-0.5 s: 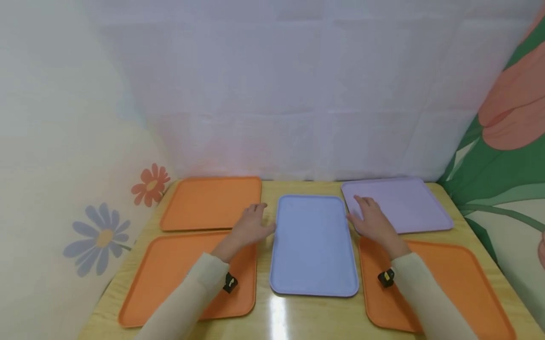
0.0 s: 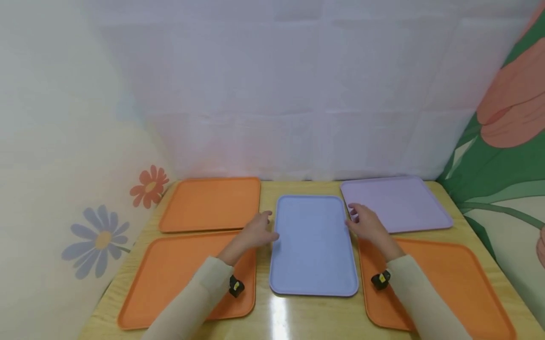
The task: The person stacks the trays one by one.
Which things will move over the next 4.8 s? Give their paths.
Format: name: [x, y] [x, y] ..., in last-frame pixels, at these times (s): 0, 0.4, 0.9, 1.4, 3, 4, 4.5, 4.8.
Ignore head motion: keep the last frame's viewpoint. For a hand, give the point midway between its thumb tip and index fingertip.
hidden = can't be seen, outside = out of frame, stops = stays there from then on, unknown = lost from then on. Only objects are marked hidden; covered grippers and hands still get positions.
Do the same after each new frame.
blue tray: [313, 244] [313, 243] [308, 242] [299, 249] stops
right hand: [329, 212] [326, 217] [323, 222] [336, 217] unknown

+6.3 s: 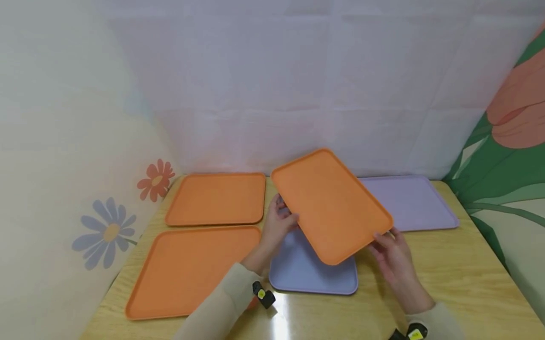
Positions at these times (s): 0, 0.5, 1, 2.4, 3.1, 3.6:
orange tray: [330, 203] [324, 208] [324, 227] [316, 236] [313, 237] [313, 240]
left hand: [272, 202] [263, 200] [264, 206] [262, 215] [261, 217] [260, 220]
right hand: [357, 226] [356, 221] [345, 208] [333, 219] [331, 220] [329, 224]

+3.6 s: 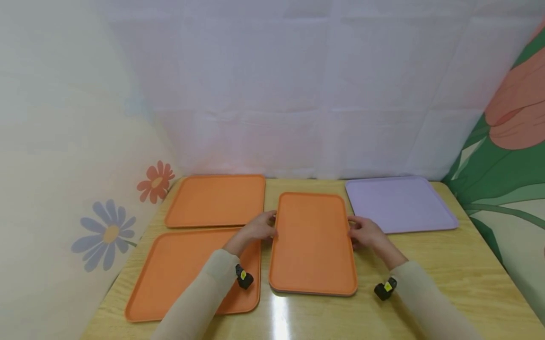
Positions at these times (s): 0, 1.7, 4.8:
orange tray: [313, 241] [312, 253] [312, 253]
lavender tray: [400, 204] [400, 204] [379, 201]
right hand: [329, 225] [386, 202] [406, 233]

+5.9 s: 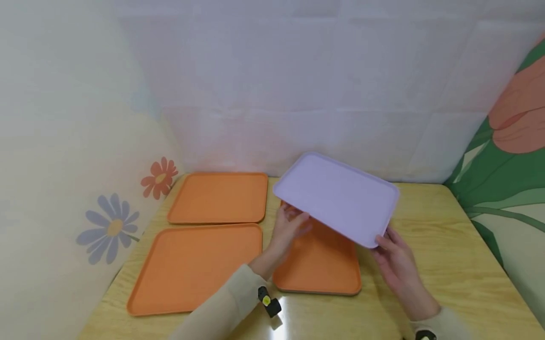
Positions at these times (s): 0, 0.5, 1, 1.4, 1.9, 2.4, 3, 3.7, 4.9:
lavender tray: [337, 197] [325, 199] [321, 201] [325, 218] [321, 227] [319, 230] [318, 234] [317, 236] [317, 241]
left hand: [283, 205] [272, 202] [262, 200] [264, 198] [264, 199] [265, 200] [265, 205] [265, 208] [263, 215]
right hand: [357, 227] [339, 231] [360, 219] [354, 207] [339, 210] [338, 213] [336, 218] [334, 221] [332, 225]

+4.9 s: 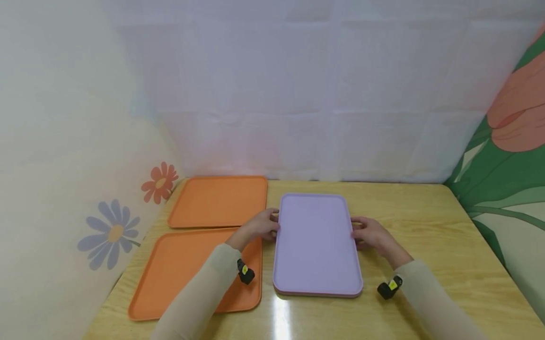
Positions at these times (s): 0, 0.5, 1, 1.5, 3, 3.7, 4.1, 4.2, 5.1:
orange tray: [199, 271] [199, 271] [199, 271] [199, 271] [206, 271] [208, 237] [209, 213] [220, 211] [280, 203]
left hand: [263, 218] [212, 208] [159, 227] [143, 240] [142, 245] [134, 225] [138, 221] unknown
right hand: [332, 227] [332, 227] [333, 225] [332, 227] [332, 227] [333, 226] [333, 227] [333, 225] [314, 213]

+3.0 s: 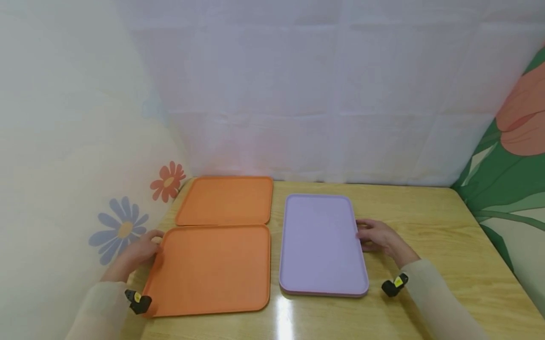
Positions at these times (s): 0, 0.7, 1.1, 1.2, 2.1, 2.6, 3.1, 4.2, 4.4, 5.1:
orange tray: [211, 268] [214, 235] [215, 211] [226, 210] [285, 203] [297, 204] [301, 206] [318, 230] stops
left hand: [150, 241] [143, 222] [147, 218] unknown
right hand: [337, 228] [337, 228] [337, 228] [337, 226] [319, 214] [317, 209] [323, 210] [338, 217] stops

